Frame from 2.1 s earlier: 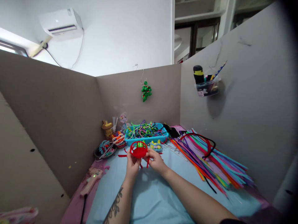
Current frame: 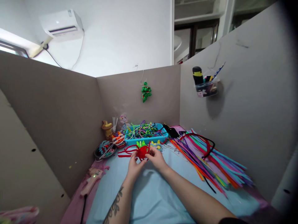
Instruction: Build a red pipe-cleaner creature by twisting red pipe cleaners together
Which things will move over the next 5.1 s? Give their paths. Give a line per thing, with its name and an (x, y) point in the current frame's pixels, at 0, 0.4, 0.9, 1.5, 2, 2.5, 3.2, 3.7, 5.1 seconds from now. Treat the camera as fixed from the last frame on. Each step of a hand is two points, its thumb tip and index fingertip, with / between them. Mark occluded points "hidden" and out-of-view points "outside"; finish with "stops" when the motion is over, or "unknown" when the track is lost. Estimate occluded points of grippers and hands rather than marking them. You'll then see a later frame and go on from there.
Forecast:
red woven pipe-cleaner creature: (142, 152) (142, 154) (140, 155) (140, 155) (140, 154) (141, 155) (143, 157) (142, 158) (141, 159)
left hand: (145, 160)/(140, 151) (146, 159)/(141, 152) (144, 157)/(139, 152) (143, 157)/(139, 152) (143, 157)/(138, 152) (144, 159)/(140, 153) (141, 157)/(139, 153) (140, 157)/(138, 154) (146, 161)/(143, 154)
right hand: (146, 154)/(149, 155) (147, 153)/(148, 150) (146, 155)/(144, 153) (147, 154)/(144, 154) (149, 152)/(145, 150) (152, 151)/(148, 152) (148, 155)/(148, 155) unknown

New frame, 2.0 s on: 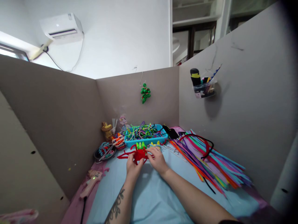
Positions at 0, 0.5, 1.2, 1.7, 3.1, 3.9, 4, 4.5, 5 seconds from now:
right hand: (148, 154)/(145, 151) (151, 152)/(147, 153) (148, 156)/(148, 156) unknown

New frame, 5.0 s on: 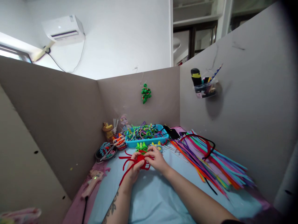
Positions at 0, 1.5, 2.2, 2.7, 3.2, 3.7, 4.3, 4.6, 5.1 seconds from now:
red woven pipe-cleaner creature: (142, 161) (146, 166) (142, 161) (142, 156) (140, 153) (142, 157) stops
left hand: (143, 161)/(140, 154) (147, 168)/(147, 162) (146, 164)/(142, 154) (145, 161)/(138, 151) (143, 157)/(138, 149) (143, 159)/(139, 150) (148, 163)/(143, 151) stops

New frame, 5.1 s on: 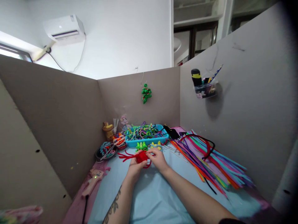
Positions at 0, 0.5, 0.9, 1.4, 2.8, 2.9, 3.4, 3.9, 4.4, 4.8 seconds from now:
red woven pipe-cleaner creature: (142, 157) (142, 158) (141, 157) (140, 155) (144, 160) (144, 158) (145, 150) (143, 153) (138, 151) (126, 151)
left hand: (147, 161)/(142, 150) (147, 163)/(142, 150) (145, 161)/(141, 150) (143, 159)/(138, 148) (148, 165)/(145, 152) (148, 163)/(144, 150) (145, 157)/(141, 151) (144, 156)/(140, 150) (137, 154)/(134, 149) (126, 154)/(124, 154)
right hand: (148, 154)/(146, 154) (147, 156)/(147, 159) (148, 154)/(146, 154) (146, 158)/(145, 159) (146, 156)/(148, 161) (146, 154)/(147, 159) (150, 149)/(149, 152) (147, 153)/(148, 155) (152, 153)/(152, 153) (153, 161)/(151, 160)

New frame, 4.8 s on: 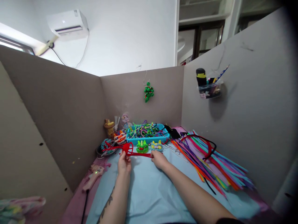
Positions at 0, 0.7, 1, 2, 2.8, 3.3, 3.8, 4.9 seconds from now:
red woven pipe-cleaner creature: (127, 148) (127, 147) (140, 147) (134, 149) (142, 151) (143, 151) (145, 156) (144, 155)
single red pipe cleaner: (140, 155) (141, 151) (160, 132) (163, 139) (166, 153) (166, 155) (165, 156) (164, 158)
left hand: (126, 151)/(125, 151) (127, 150)/(125, 149) (141, 155)/(137, 150) (135, 152)/(133, 151) (142, 156)/(141, 153) (143, 156)/(141, 153) (144, 156)/(145, 155) (145, 158)/(145, 158)
right hand: (153, 160)/(151, 158) (155, 152)/(152, 152) (159, 142)/(159, 144) (162, 142)/(159, 139) (150, 152)/(146, 151) (148, 153)/(146, 156) (147, 155)/(145, 157) (146, 156)/(145, 158)

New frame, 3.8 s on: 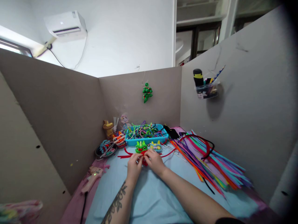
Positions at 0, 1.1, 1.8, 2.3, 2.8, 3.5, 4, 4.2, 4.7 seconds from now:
single red pipe cleaner: (164, 156) (163, 159) (163, 160) (163, 161) (164, 160) (164, 163) stops

